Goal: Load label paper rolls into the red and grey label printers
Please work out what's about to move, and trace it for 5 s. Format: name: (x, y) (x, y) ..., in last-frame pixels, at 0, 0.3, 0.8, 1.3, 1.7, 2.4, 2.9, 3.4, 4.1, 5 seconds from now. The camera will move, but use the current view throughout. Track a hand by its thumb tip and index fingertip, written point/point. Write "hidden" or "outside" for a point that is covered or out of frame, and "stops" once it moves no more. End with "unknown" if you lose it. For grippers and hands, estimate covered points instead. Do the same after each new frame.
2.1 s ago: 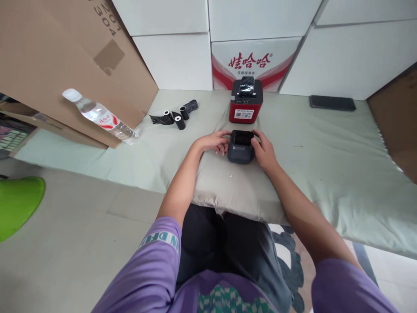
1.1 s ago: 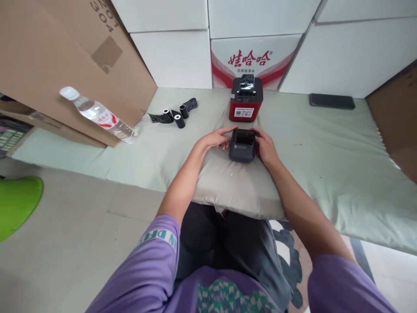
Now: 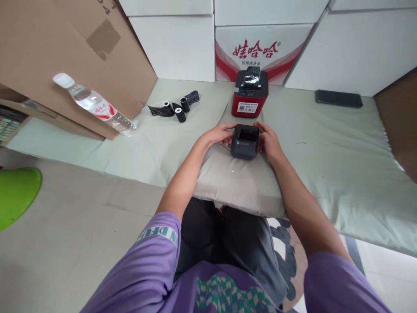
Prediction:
small black label roll: hidden hidden hidden hidden hidden (245, 136) (246, 126) (268, 120) (246, 127) (176, 109)
left hand: (233, 135)/(239, 127) (233, 134)/(238, 126) (235, 133)/(238, 124) (234, 133)/(239, 127) (233, 135)/(238, 130) (230, 139)/(233, 135) (230, 139)/(233, 135) (232, 137)/(235, 136) (242, 120)/(240, 122) (182, 112)/(174, 101)
right hand: (257, 137)/(253, 122) (255, 139)/(253, 121) (261, 119)/(260, 130) (255, 128)/(259, 123) (253, 135)/(252, 132) (251, 139)/(246, 134) (250, 140)/(244, 138) (263, 125)/(268, 116) (238, 130)/(242, 121) (291, 122)/(292, 112)

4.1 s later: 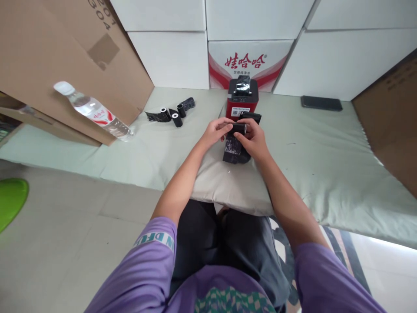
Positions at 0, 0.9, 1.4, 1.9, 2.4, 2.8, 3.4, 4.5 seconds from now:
small black label roll: (239, 128) (173, 113) (159, 123) (162, 123) (165, 124) stops
small black label roll: (177, 119) (177, 119) (177, 119) (182, 118) (188, 116) (207, 117) (216, 129) (239, 127)
left hand: (236, 123)/(234, 124) (179, 116)/(170, 106) (160, 125)/(159, 118) unknown
right hand: (232, 132)/(235, 123) (280, 124)/(281, 115) (278, 122)/(275, 117) (274, 125)/(274, 118) (272, 123)/(273, 119) (271, 123)/(272, 119) (270, 124)/(272, 119) (238, 133)/(236, 122)

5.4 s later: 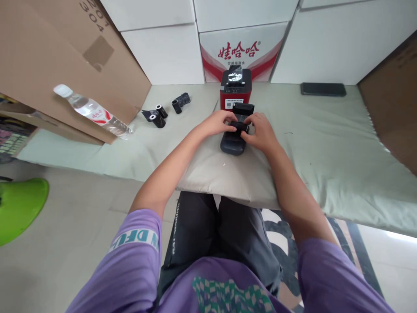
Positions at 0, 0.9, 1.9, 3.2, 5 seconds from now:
small black label roll: (239, 127) (234, 119) (233, 121) (235, 121) (238, 130)
left hand: (235, 131)/(237, 124) (232, 127)/(237, 117) (235, 125)/(238, 103) (235, 127)/(240, 120) (243, 132)/(239, 136)
right hand: (242, 133)/(243, 127) (247, 121)/(240, 119) (236, 124)/(237, 114) (238, 127)/(248, 135) (256, 114)/(254, 123)

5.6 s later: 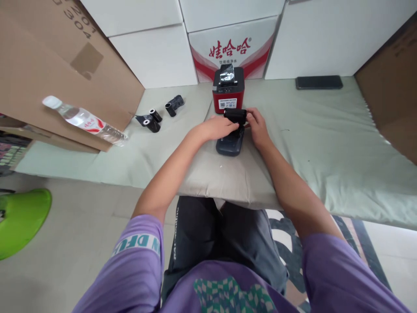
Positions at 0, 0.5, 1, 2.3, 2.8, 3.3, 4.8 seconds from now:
left hand: (238, 124)/(236, 133) (215, 123)/(220, 124) (221, 131)/(226, 130) (218, 131)/(223, 128) stops
right hand: (249, 113)/(241, 113) (234, 126)/(234, 123) (234, 128)/(230, 124) (240, 120)/(242, 125) (238, 122)/(239, 123) (239, 123)/(239, 123) (245, 133)/(252, 115)

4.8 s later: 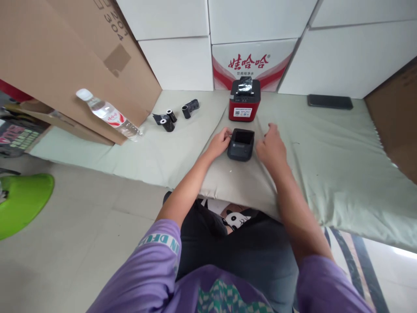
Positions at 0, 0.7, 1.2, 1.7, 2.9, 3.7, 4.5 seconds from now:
grey label printer: (241, 145) (281, 114) stops
red label printer: (244, 101) (244, 101) (244, 101) (245, 100) (238, 134) stops
left hand: (228, 138)/(232, 136) (231, 140)/(236, 135) (230, 137)/(232, 132) (240, 94)/(239, 93) (228, 135)/(228, 125) (222, 123)/(228, 113) (225, 129)/(229, 113)
right hand: (256, 141)/(264, 126) (264, 124)/(298, 108) (253, 112)/(274, 94) (251, 102)/(256, 95) (239, 150)/(253, 132) (258, 124)/(252, 126) (259, 124)/(253, 123)

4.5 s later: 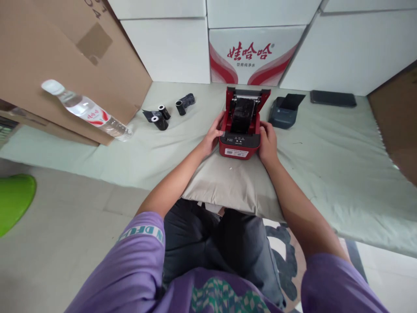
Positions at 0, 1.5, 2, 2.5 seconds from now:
larger white-sided label roll: (242, 113) (243, 123) (242, 125) (277, 101)
left hand: (225, 130)/(229, 111) (221, 122)/(228, 112) (222, 123)/(228, 115) (222, 127)/(228, 109)
right hand: (262, 123)/(255, 122) (246, 129)/(246, 128) (248, 131)/(244, 131) (263, 111)/(270, 93)

